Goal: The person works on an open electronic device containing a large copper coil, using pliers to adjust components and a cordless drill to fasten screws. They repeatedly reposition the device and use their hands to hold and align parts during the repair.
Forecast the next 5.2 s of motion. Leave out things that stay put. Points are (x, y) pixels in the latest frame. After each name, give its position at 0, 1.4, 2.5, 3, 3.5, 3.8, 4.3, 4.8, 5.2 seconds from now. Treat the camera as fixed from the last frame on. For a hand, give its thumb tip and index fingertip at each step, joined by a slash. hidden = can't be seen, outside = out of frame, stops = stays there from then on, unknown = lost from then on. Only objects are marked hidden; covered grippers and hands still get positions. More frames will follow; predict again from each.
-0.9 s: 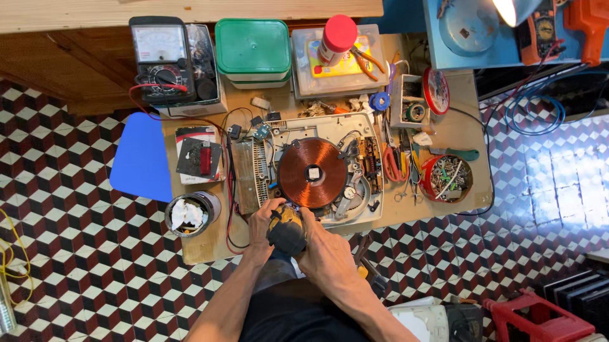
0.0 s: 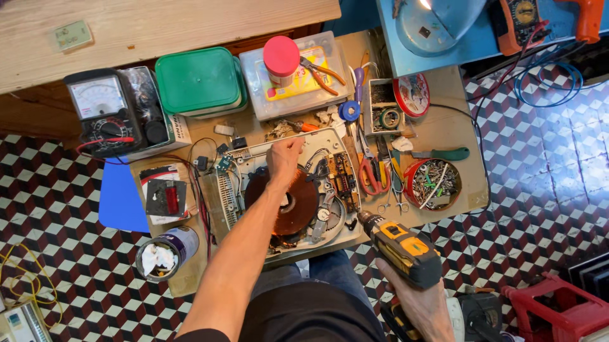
yellow and black cordless drill: (404, 253) (442, 189) (437, 199) stops
left hand: (303, 138)/(301, 145) (248, 253)/(248, 246) (256, 242)/(251, 232) (256, 242)/(253, 233) (255, 241)/(252, 231) (259, 268)/(257, 262) (262, 268)/(263, 261) (258, 263)/(266, 262) (261, 261)/(267, 264)
right hand: (378, 262)/(387, 258) (439, 199)/(445, 195) (318, 209)/(322, 201) (318, 202)/(321, 201) (316, 205)/(321, 198) (298, 253)/(297, 249) (287, 257)/(294, 258) (288, 258)/(289, 262) (288, 257)/(289, 260)

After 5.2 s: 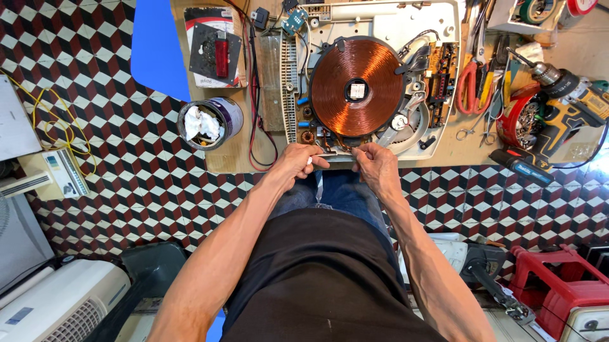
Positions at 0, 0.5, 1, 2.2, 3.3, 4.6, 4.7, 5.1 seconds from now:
left hand: (317, 150)/(323, 155) (312, 150)/(317, 148) (313, 152)/(320, 155) (320, 146)/(324, 151) (323, 141)/(320, 148) (332, 147)/(331, 144) (335, 146)/(333, 142) (334, 141)/(333, 146)
right hand: (354, 150)/(353, 154) (357, 149)/(357, 151) (328, 145)/(324, 146) (344, 154)/(336, 146) (347, 156)/(343, 153) (345, 148)/(341, 148) stops

